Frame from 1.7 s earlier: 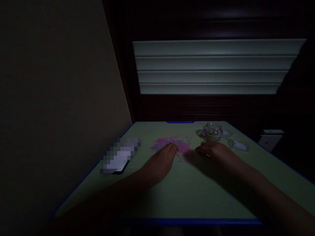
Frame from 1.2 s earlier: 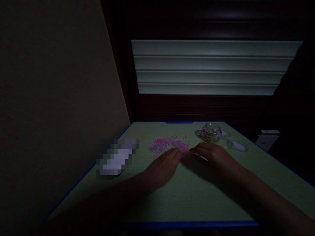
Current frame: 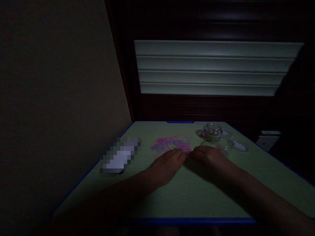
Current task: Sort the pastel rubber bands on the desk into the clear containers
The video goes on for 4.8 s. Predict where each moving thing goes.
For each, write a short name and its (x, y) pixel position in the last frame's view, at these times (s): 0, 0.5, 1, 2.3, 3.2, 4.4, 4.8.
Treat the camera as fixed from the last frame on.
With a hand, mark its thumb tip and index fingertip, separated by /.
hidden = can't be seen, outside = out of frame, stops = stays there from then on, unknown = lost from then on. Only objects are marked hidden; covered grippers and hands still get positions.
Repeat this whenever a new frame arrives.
pastel rubber band: (188, 154) (188, 153) (198, 141) (222, 137) hidden hidden hidden
left hand: (181, 160)/(185, 162) (181, 161)/(185, 161) (180, 161)/(183, 163) (178, 162)/(182, 163) (178, 162)/(182, 163) (153, 152)/(152, 157) (146, 153)/(146, 158)
right hand: (195, 159)/(191, 161) (195, 159)/(192, 161) (205, 143)/(200, 143) (227, 140)/(225, 142) (222, 138)/(222, 140) (203, 152)/(200, 156) (203, 152)/(202, 157)

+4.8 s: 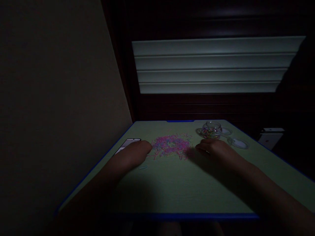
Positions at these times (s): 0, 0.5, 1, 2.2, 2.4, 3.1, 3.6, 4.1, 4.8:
pastel rubber band: hidden hidden hidden (184, 152) (184, 152) (185, 153) (193, 148) (210, 135) hidden
right hand: (201, 150)/(200, 155) (200, 151)/(200, 155) (200, 150)/(200, 155) (195, 152)/(191, 151) (191, 157)/(187, 156) (194, 156)/(191, 158) (199, 149)/(195, 152) (216, 138)/(212, 138) (226, 137)/(224, 138)

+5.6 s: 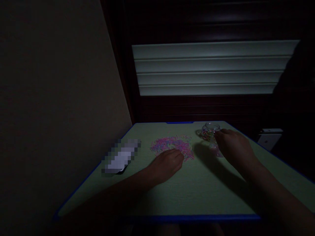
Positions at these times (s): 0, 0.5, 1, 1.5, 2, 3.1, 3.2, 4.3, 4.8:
light blue rubber band: hidden hidden (142, 171) hidden hidden (180, 155) (181, 155) (187, 157) (187, 155)
left hand: (182, 161)/(181, 163) (179, 159)/(178, 161) (157, 154)/(157, 158) (142, 169)/(145, 170) (140, 167)/(142, 170) (181, 156)/(180, 157) (182, 156)/(180, 157) (185, 159)/(186, 160) (185, 157)/(184, 158)
right hand: (219, 140)/(217, 140) (198, 152)/(198, 156) (198, 154)/(200, 158) (199, 154)/(199, 158) (199, 154)/(199, 158) (197, 154)/(196, 157) (197, 154)/(196, 157) (190, 161)/(188, 162) (192, 157)/(190, 160)

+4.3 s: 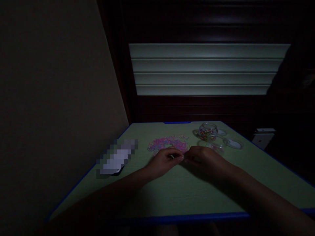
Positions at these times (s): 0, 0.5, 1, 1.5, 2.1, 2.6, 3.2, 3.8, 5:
light blue rubber band: (184, 157) (184, 155) (207, 137) hidden hidden hidden hidden hidden hidden
left hand: (183, 159)/(184, 160) (182, 157)/(181, 158) (177, 158)/(178, 161) (177, 161)/(176, 164) (178, 161)/(177, 164) (178, 161)/(177, 163) (171, 154)/(172, 157) (154, 155)/(150, 157) (148, 160)/(149, 162)
right hand: (187, 161)/(185, 162) (189, 157)/(188, 160) (212, 142)/(209, 139) (222, 139)/(220, 139) (224, 139)/(220, 139) (212, 138)/(210, 139) (198, 152)/(197, 156) (198, 153)/(197, 157) (195, 154)/(197, 159)

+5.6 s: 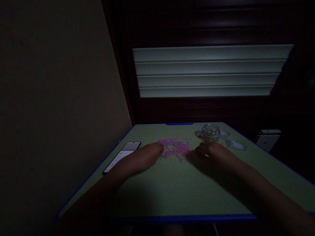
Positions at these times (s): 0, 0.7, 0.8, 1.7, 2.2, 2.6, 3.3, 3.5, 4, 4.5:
pastel rubber band: hidden (182, 154) (183, 154) (186, 154) (187, 154) (189, 153) (214, 136) hidden hidden hidden
left hand: (162, 153)/(161, 158) (179, 158)/(181, 160) (179, 159)/(181, 161) (180, 159)/(181, 161) (181, 159)/(183, 160) (181, 159)/(181, 162) stops
right hand: (198, 154)/(200, 159) (197, 153)/(198, 158) (196, 154)/(197, 158) (192, 159)/(190, 161) (191, 160)/(188, 161) (193, 157)/(193, 160) (218, 139)/(216, 140) (226, 139)/(223, 140) (227, 139)/(223, 141) (208, 142)/(204, 142)

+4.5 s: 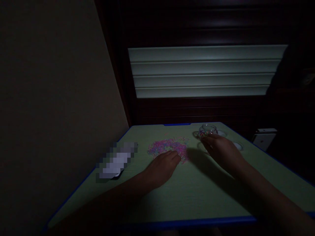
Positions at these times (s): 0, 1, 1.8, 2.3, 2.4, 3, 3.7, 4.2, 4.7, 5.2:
pastel rubber band: hidden hidden hidden hidden hidden (181, 155) (185, 156) (190, 151) (215, 137) hidden
left hand: (178, 162)/(178, 164) (177, 163)/(175, 167) (175, 162)/(174, 164) (174, 157)/(177, 159) (175, 156)/(178, 157) (178, 157)/(180, 159) (182, 160)/(182, 162) (180, 160)/(181, 161) stops
right hand: (206, 143)/(202, 143) (197, 155)/(197, 160) (196, 155)/(197, 159) (196, 155)/(195, 159) (196, 155)/(194, 158) (189, 162)/(188, 159) (192, 158)/(189, 160) (197, 153)/(195, 156) (219, 142)/(215, 142) (220, 143)/(221, 143)

